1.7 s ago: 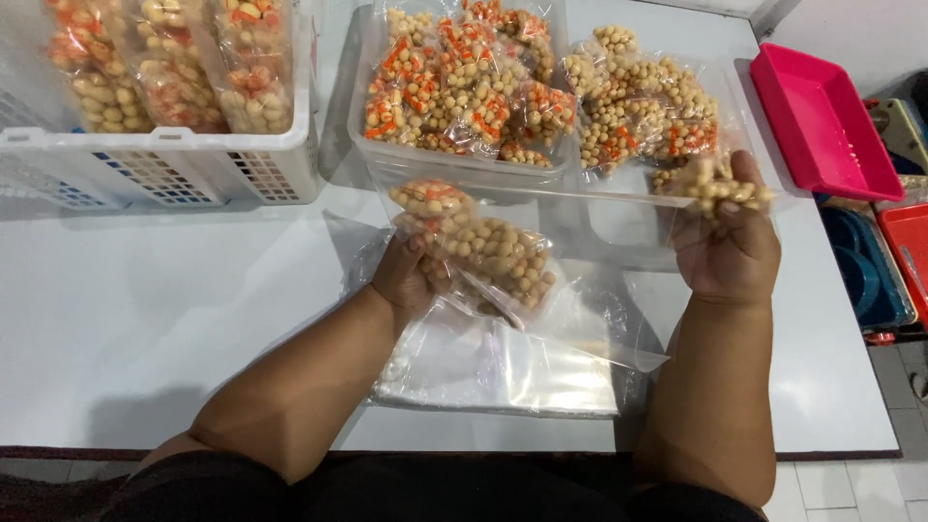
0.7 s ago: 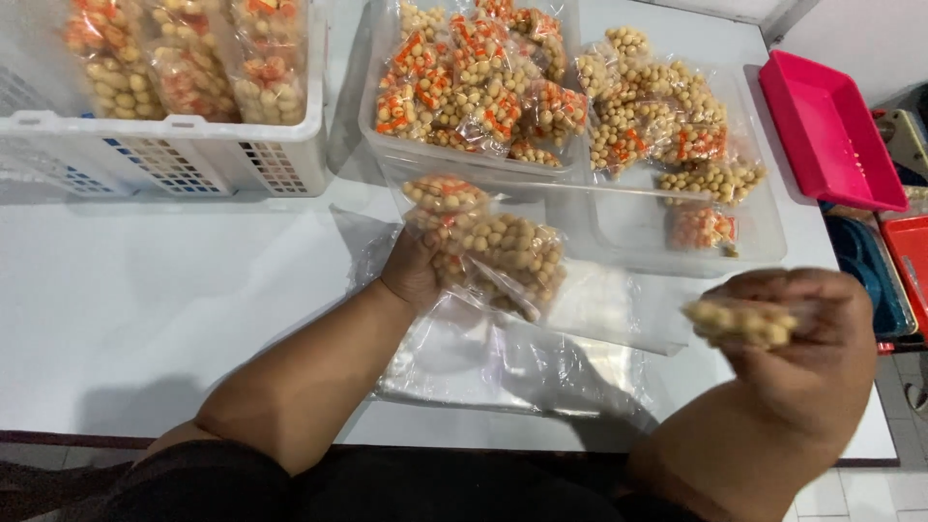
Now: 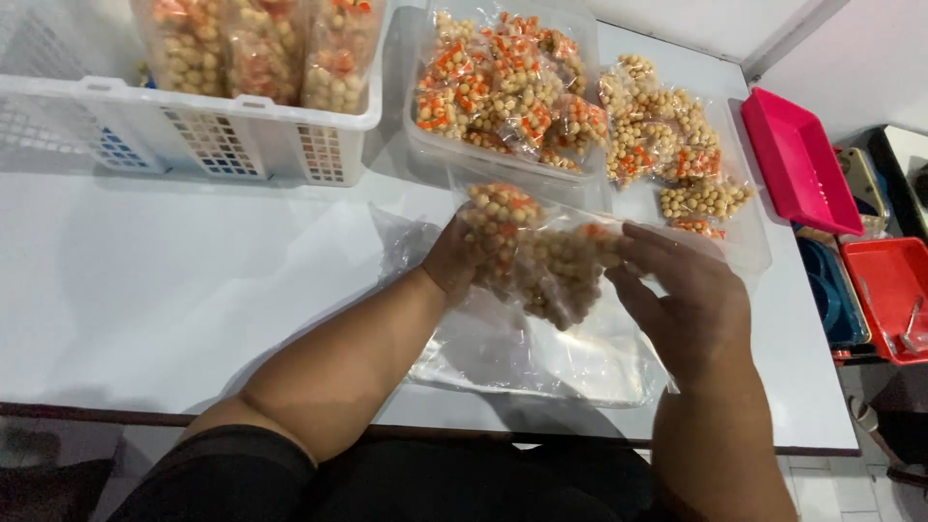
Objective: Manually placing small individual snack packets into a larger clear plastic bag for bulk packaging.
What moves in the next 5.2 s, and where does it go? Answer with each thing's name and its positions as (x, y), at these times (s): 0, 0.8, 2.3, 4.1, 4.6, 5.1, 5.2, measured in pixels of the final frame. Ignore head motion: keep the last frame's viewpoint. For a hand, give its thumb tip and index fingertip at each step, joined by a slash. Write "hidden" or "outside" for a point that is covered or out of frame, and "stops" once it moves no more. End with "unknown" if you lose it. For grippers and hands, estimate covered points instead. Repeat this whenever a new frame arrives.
large clear plastic bag of snack packets: (558, 268) (555, 269) (567, 235) (567, 237) (574, 237) stops
small snack packet: (587, 246) (557, 239) hidden hidden hidden hidden hidden
small snack packet: (699, 229) (699, 229) (699, 229) hidden (657, 228) (733, 222) (740, 239)
left hand: (500, 244)/(516, 199) (494, 244)/(510, 201) (478, 222)/(497, 192) (485, 222)/(493, 188) (494, 225)/(500, 189) stops
right hand: (611, 270)/(619, 243) (600, 270)/(578, 228) (711, 364)/(707, 378) (674, 248)/(658, 243) (648, 240)/(642, 229) (704, 238)/(757, 206) (720, 256)/(766, 221)

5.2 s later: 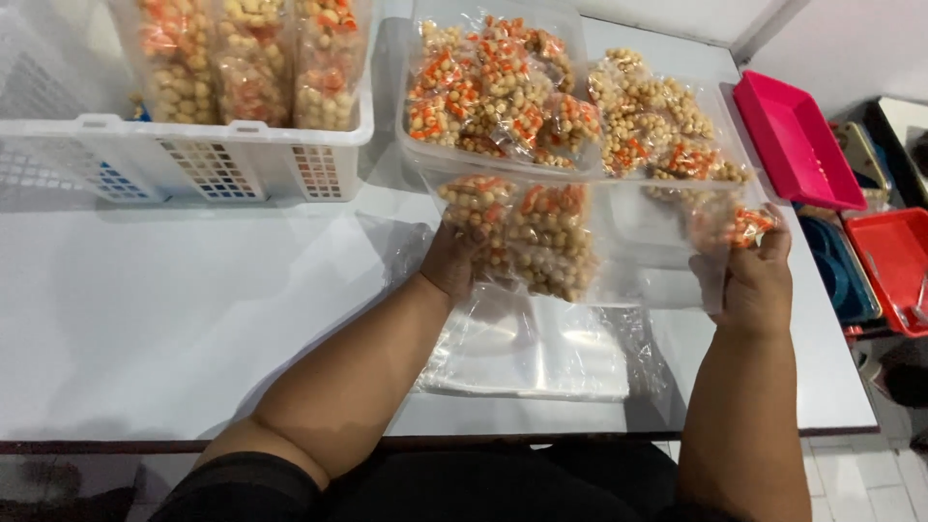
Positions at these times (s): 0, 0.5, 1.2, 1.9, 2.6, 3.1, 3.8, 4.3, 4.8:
large clear plastic bag of snack packets: (573, 239) (572, 241) (580, 273) (581, 282) (568, 222) (614, 225) (562, 244) (570, 277) (488, 174)
small snack packet: (737, 226) (817, 298) (704, 284) (599, 247) hidden hidden hidden hidden hidden
left hand: (489, 231)/(496, 190) (490, 231)/(496, 196) (499, 253)/(508, 202) (496, 262)/(511, 209) (480, 229)/(496, 198) (480, 219)/(505, 177) (543, 297)/(528, 219) (542, 317)/(528, 238) (468, 201)/(447, 196)
right hand: (717, 245)/(762, 206) (838, 313)/(848, 285) (741, 296)/(729, 271) (628, 280)/(622, 249) (847, 296)/(849, 263) (576, 285)/(629, 202) (587, 304)/(613, 237) (593, 300)/(606, 242) (553, 283)/(582, 229)

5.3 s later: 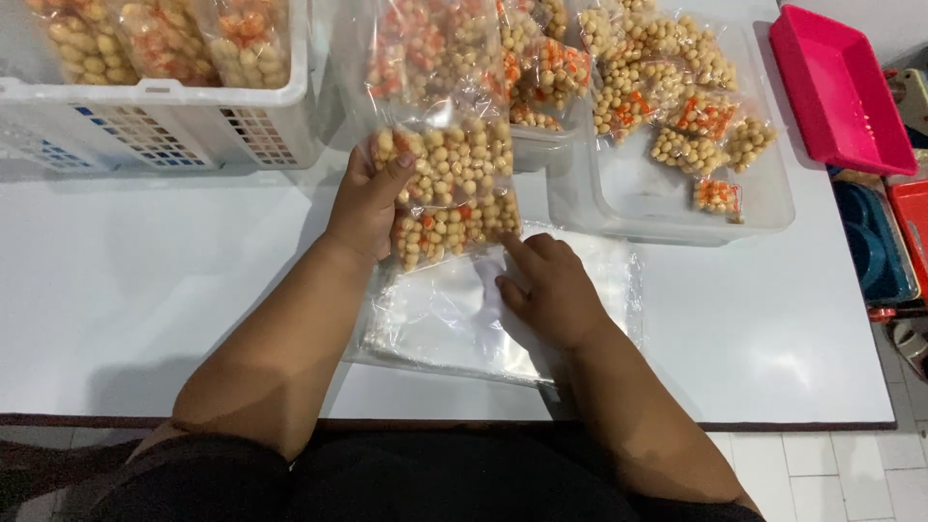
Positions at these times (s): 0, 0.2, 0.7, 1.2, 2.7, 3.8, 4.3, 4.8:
large clear plastic bag of snack packets: (442, 138) (444, 138) (448, 140) (453, 149) (492, 182) (509, 246) (473, 269) (446, 211)
left hand: (414, 158)/(397, 145) (413, 161)/(397, 146) (429, 157)/(409, 140) (434, 166)/(413, 155) (460, 216)/(452, 179) (483, 303)/(475, 207) (465, 305)/(481, 250) (397, 214)/(392, 141)
right hand: (503, 280)/(503, 232) (500, 286)/(498, 236) (489, 298)/(474, 253) (473, 310)/(458, 265) (498, 281)/(510, 229) (558, 335)/(665, 303) (490, 342)/(486, 301) (507, 155)/(514, 153)

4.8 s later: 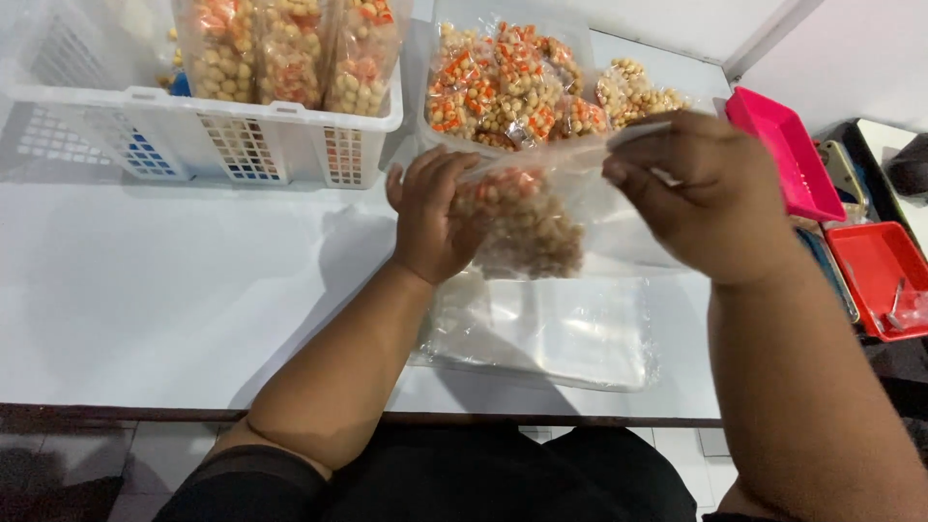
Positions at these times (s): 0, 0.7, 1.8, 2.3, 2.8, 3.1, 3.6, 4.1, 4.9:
large clear plastic bag of snack packets: (544, 215) (539, 213) (553, 231) (547, 250) (536, 264) (540, 262) (564, 254) stops
small snack packet: hidden (690, 221) (754, 249) (633, 287) (564, 288) (567, 283) (588, 270) (591, 265) (580, 275)
small snack packet: hidden hidden (682, 207) (682, 207) (682, 207) (682, 207) (682, 207) (687, 199) (651, 272)
left hand: (496, 218)/(482, 165) (471, 182)/(478, 185) (466, 190)/(471, 186) (479, 206)/(487, 205) (487, 217)/(494, 215) (483, 215)/(490, 211) (480, 200)/(486, 202) (479, 197)/(486, 197) (479, 205)/(483, 205)
right hand: (610, 170)/(618, 168) (689, 205)/(712, 207) (764, 239)/(766, 227) (663, 316)/(633, 296) (588, 324)/(557, 312) (611, 312)/(570, 294) (669, 214)/(690, 186) (671, 220)/(685, 209) (670, 303)/(654, 290)

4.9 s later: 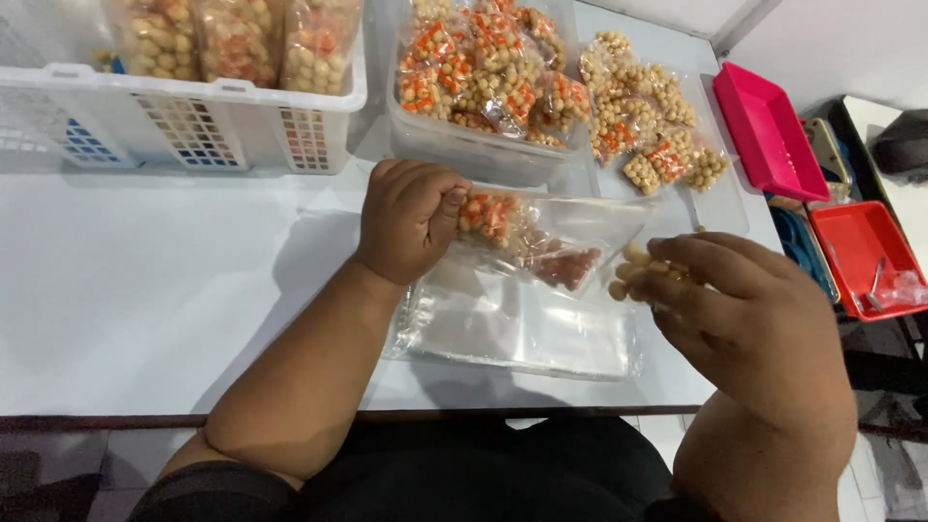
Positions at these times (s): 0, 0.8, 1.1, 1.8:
large clear plastic bag of snack packets: (544, 244) (519, 245) (518, 248) (552, 267)
small snack packet: (642, 271) (529, 270) (541, 265) (581, 270)
left hand: (457, 191)/(462, 191) (462, 200)/(473, 197) (465, 197)/(472, 198) (474, 202)/(477, 202)
right hand: (661, 296)/(644, 282) (553, 287)/(534, 290) (560, 288)/(538, 276) (604, 326)/(619, 252)

